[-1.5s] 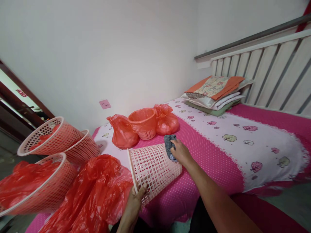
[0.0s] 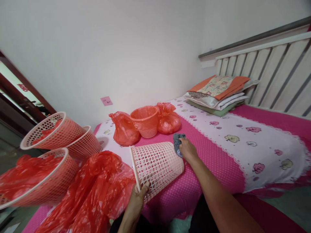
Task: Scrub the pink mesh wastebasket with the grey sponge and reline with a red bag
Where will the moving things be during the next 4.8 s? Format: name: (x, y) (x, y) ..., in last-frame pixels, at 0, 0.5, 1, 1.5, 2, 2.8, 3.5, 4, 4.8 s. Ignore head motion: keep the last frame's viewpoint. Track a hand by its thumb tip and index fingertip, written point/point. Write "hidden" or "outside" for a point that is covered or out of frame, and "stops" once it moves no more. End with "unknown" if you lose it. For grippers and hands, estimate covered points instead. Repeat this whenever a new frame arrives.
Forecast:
grey sponge cloth: (178, 144) (180, 146) (185, 158) (184, 157) (176, 142) (171, 142) (173, 143) (169, 142) (154, 146)
left hand: (151, 180)/(153, 175) (151, 181)/(154, 175) (152, 186)/(154, 179) (151, 187)/(154, 181) (151, 185)/(152, 178) (147, 173)/(147, 168) (148, 177)/(149, 172) (148, 177)/(149, 172) (150, 180)/(151, 175)
right hand: (182, 144)/(179, 139) (184, 146)/(180, 144) (183, 150)/(182, 155) (182, 150)/(180, 154) (179, 140)/(176, 135) (172, 145)/(172, 134) (173, 145)/(173, 136) (169, 147)/(166, 136) (158, 151)/(153, 150)

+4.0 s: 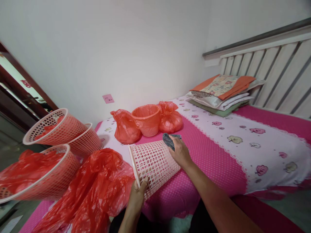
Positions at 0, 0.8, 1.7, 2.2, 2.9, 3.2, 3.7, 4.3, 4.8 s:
grey sponge cloth: (171, 141) (156, 145) (142, 155) (156, 145) (176, 140) (177, 141) (169, 138) (140, 161) (150, 149)
left hand: (150, 176)/(150, 170) (151, 178)/(152, 173) (152, 184)/(154, 179) (155, 188)/(156, 183) (152, 187)/(156, 182) (150, 184)/(148, 174) (150, 170)/(148, 170) (153, 183)/(153, 180) (157, 189)/(160, 188)
right hand: (170, 146)/(168, 135) (160, 150)/(155, 149) (146, 164)/(138, 160) (160, 150)/(157, 152) (180, 145)/(176, 144) (180, 144)/(176, 144) (171, 145)/(167, 144) (144, 171)/(137, 165) (154, 155)/(149, 155)

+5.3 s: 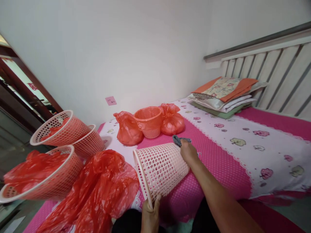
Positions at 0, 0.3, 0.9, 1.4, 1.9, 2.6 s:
light pink mesh wastebasket: (160, 171) (159, 170) (146, 165) (144, 177) (143, 178) (140, 177)
grey sponge cloth: (180, 141) (178, 141) (187, 137) (162, 140) (145, 160) (163, 146)
left hand: (160, 194)/(162, 192) (160, 194)/(163, 192) (125, 170)/(127, 168) (117, 179)/(121, 179) (117, 180)/(122, 179) (113, 182)/(118, 177)
right hand: (184, 146)/(179, 144) (181, 145)/(177, 141) (189, 134)/(188, 133) (166, 152)/(162, 145) (143, 181)/(141, 162) (163, 146)/(161, 149)

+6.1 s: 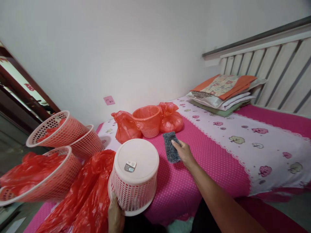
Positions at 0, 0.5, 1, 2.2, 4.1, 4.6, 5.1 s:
light pink mesh wastebasket: (135, 176) (139, 176) hidden (144, 177) hidden (139, 159) (144, 158)
grey sponge cloth: (171, 146) (171, 141) (164, 142) (131, 163) (177, 142) (186, 140) (187, 138)
left hand: (115, 189)/(118, 183) (123, 188)/(123, 184) unknown
right hand: (172, 140)/(171, 145) (170, 141)/(174, 147) (163, 146)/(165, 148) (136, 177)/(130, 164) (182, 136)/(177, 138) (181, 139)/(184, 138) (186, 138)/(187, 137)

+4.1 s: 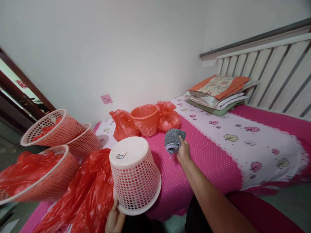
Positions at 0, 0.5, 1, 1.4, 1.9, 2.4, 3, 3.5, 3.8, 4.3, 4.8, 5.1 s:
light pink mesh wastebasket: hidden (137, 157) (142, 156) (153, 159) (152, 155) (153, 157) (158, 163) (159, 164) (160, 165) (161, 166) stops
grey sponge cloth: (174, 140) (182, 138) (184, 136) (183, 132) (175, 131) (175, 131) (178, 132) (195, 134) (191, 134) (185, 134) (186, 130) (174, 131)
right hand: (179, 135)/(175, 137) (178, 137)/(181, 136) (183, 136)/(184, 135) (181, 135)/(180, 133) (173, 135)/(172, 137) (173, 135)/(173, 138) (178, 133)/(177, 138) (200, 131)/(194, 129) unknown

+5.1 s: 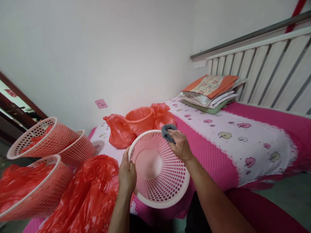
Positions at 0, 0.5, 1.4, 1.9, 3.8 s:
light pink mesh wastebasket: (158, 168) (158, 167) (158, 169) (149, 166) (139, 162)
grey sponge cloth: (168, 133) (163, 136) (166, 138) (163, 139) (160, 144)
left hand: (132, 161)/(131, 146) (132, 161)/(131, 145) (132, 161)/(130, 147) (125, 162)/(123, 155) (119, 169)/(116, 165)
right hand: (170, 139)/(164, 132) (167, 137)/(164, 137) (168, 140)/(167, 134) (165, 142)/(167, 139) (160, 145)/(160, 143)

